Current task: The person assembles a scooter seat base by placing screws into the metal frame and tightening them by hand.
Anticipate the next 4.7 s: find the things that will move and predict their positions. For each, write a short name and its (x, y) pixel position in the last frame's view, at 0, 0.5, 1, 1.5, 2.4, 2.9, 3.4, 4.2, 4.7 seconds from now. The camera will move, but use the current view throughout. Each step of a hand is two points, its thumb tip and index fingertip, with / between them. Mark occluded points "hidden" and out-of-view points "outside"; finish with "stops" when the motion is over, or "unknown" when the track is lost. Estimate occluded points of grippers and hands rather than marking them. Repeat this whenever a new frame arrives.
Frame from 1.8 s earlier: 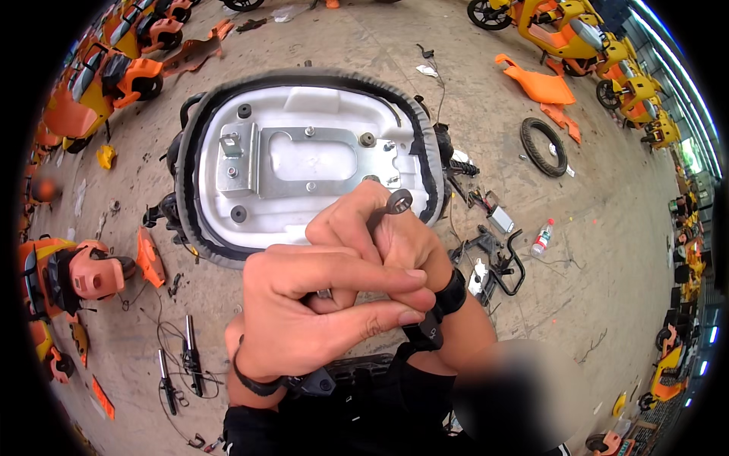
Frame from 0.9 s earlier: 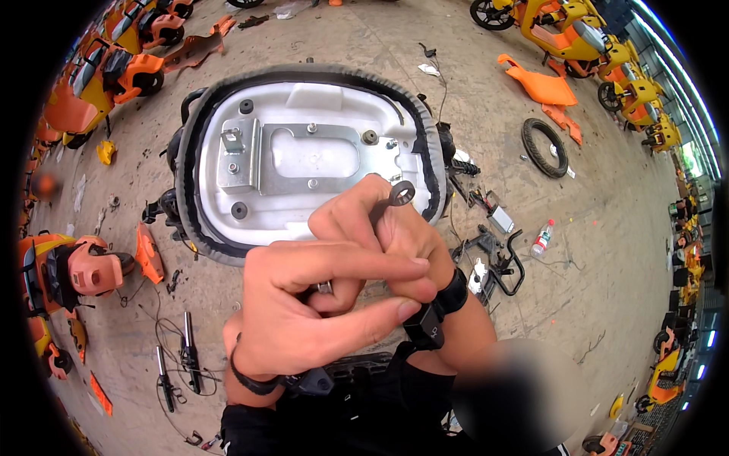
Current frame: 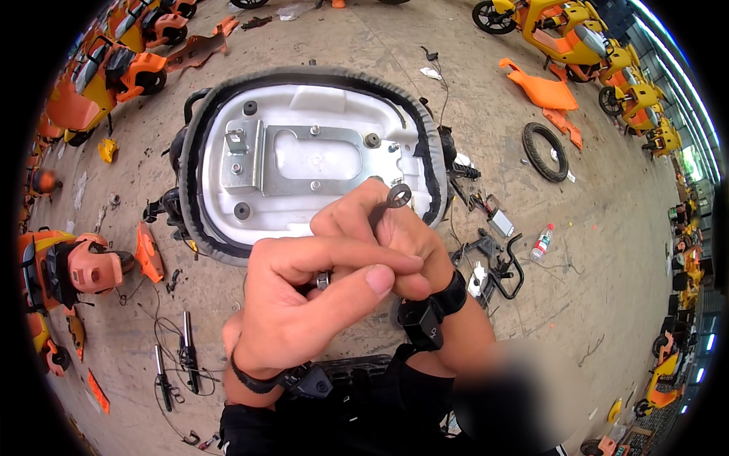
small dark ring wrench: (390, 204) (407, 172) (373, 196) (467, 141) (414, 176) (413, 175) (429, 165) (418, 172) (413, 164)
small silver nut: (323, 279) (304, 199) (324, 172) hidden hidden hidden hidden hidden hidden
left hand: (376, 268)/(401, 260) (264, 172)/(323, 156) (266, 176)/(319, 156) (378, 274)/(394, 281) (400, 241)/(395, 252) stops
right hand: (371, 293)/(377, 254) (352, 159)/(346, 161) (327, 195)/(330, 164) (432, 133)/(433, 130) (403, 181)/(406, 168) (404, 182)/(407, 169) (412, 166)/(418, 158) (403, 178)/(402, 162) (406, 176)/(399, 159)

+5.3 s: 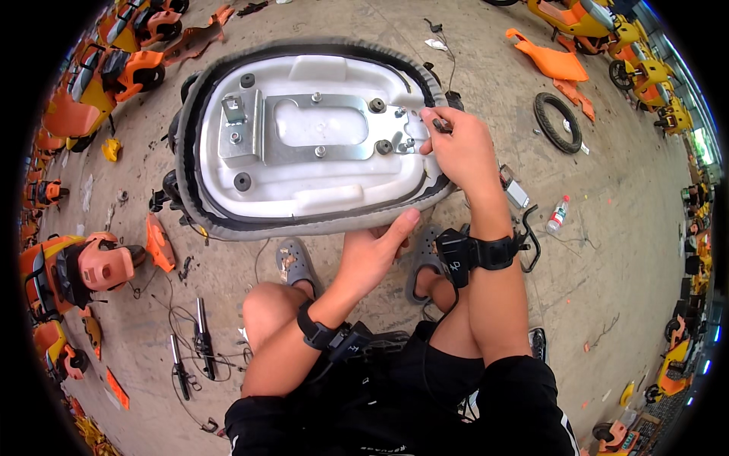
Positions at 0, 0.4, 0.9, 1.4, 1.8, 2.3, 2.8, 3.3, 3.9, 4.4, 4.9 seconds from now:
scooter seat with white base and metal bracket: (316, 136) (316, 134) (316, 135) (317, 136) (321, 134) (320, 134) (325, 133) (318, 130) (318, 130) (319, 128) (314, 117)
small dark ring wrench: (442, 125) (440, 126) (439, 125) (433, 127) (423, 118) (398, 114) (400, 117) (399, 116) (427, 129) (416, 118) (330, 129)
right hand: (424, 117)/(425, 119) (425, 113)/(427, 118) (422, 111)/(425, 117) (419, 114)/(423, 120) (415, 107)/(421, 118) (397, 110)/(402, 122) (400, 110)/(409, 131) (390, 120)/(404, 116) (423, 131)/(420, 123) (411, 125)/(405, 108) (335, 146)/(311, 123)

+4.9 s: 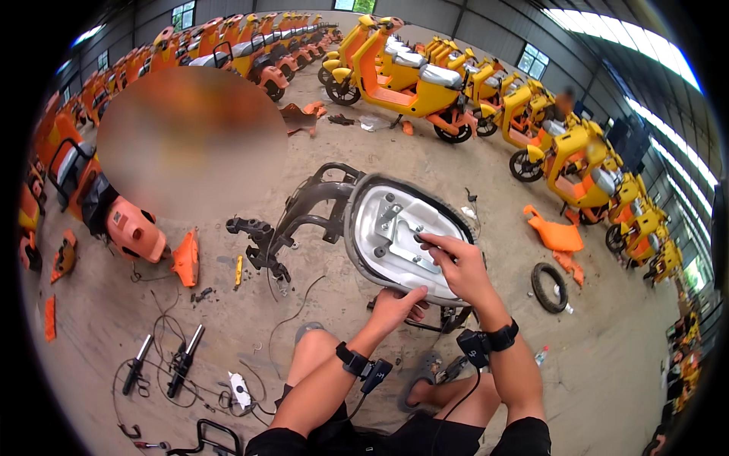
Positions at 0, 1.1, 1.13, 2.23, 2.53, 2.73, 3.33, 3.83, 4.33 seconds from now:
small dark ring wrench: (433, 245) (408, 234) (409, 235) (348, 204) (392, 245) (420, 236) (402, 234) (410, 229) hidden
left hand: (424, 289)/(424, 294) (421, 290)/(418, 299) (421, 289)/(418, 299) (416, 298)/(401, 311) (407, 295)/(402, 290) (419, 295)/(411, 301) (423, 298)/(413, 304) (431, 300)/(421, 301) (428, 301)/(416, 298)
right hand: (432, 255)/(424, 238) (407, 242)/(404, 222) (406, 244)/(405, 219) (355, 202)/(354, 198) (384, 262)/(371, 249) (419, 256)/(406, 252) (410, 244)/(404, 233) (416, 242)/(406, 223) (375, 227)/(371, 217)

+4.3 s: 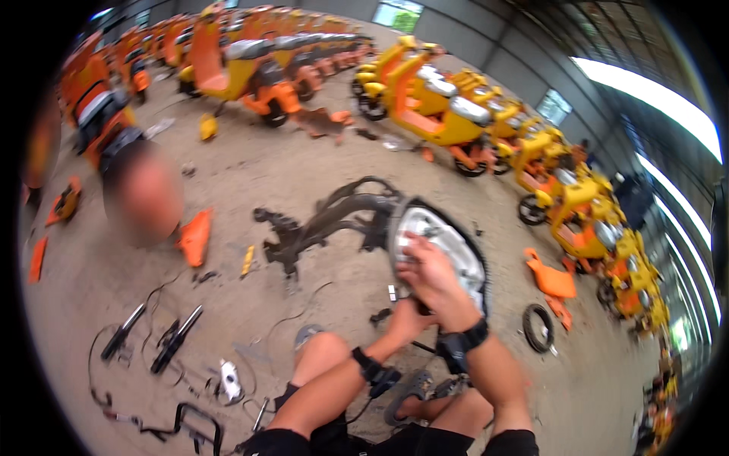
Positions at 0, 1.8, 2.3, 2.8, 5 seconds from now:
scooter seat with white base and metal bracket: (442, 258) (427, 264) (434, 267) stops
small dark ring wrench: hidden hidden hidden (531, 349) (463, 342)
left hand: (440, 317)/(428, 314) (443, 308)/(438, 308) (445, 308)/(441, 306) (451, 308)/(445, 303) (450, 354)/(442, 350)

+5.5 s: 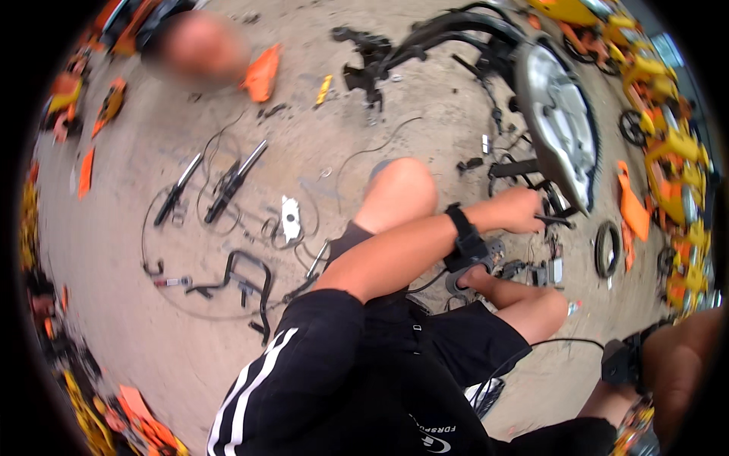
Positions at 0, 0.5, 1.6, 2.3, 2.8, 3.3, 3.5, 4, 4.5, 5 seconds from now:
scooter seat with white base and metal bracket: (559, 120) (559, 120) (563, 121) (565, 118) (567, 124) (564, 132) (555, 136) (566, 147) (561, 152) (561, 144)
small dark ring wrench: (552, 220) (553, 227) (570, 108) (557, 126) (541, 103) (616, 236) hidden hidden hidden (606, 211)
left hand: (538, 225)/(527, 219) (547, 234)/(533, 225) (543, 149)/(523, 146) (548, 155)/(533, 149) (538, 145)/(530, 142) (533, 154)/(533, 146) (528, 166)/(531, 153) (524, 153)/(524, 148) (516, 140)/(505, 146) (534, 165)/(526, 165)

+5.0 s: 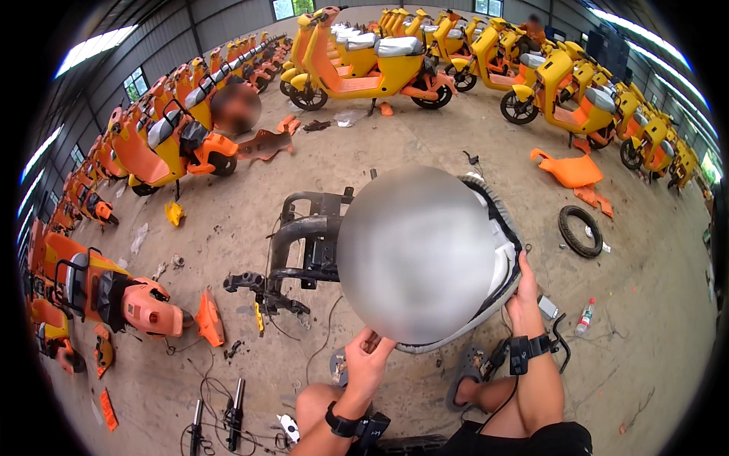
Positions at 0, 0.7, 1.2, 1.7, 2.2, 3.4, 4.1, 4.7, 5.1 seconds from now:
scooter seat with white base and metal bracket: (431, 260) (441, 279) (431, 281) (437, 280) stops
small dark ring wrench: (527, 251) (537, 244) (516, 237) (471, 280) (469, 303) (447, 342) (486, 291) (474, 295) (473, 303)
left hand: (396, 330)/(393, 331) (409, 349)/(403, 343) (420, 363)/(415, 354) (430, 371)/(423, 350) (427, 368)/(427, 351) (426, 368)/(428, 352) (424, 369)/(423, 350) stops
right hand: (523, 251)/(506, 249) (535, 247)/(513, 246) (516, 247)/(513, 246) (481, 296)/(475, 290) (484, 308)/(477, 297) (451, 356)/(450, 342) (483, 298)/(483, 289) (469, 296)/(471, 289) (476, 300)/(469, 287)

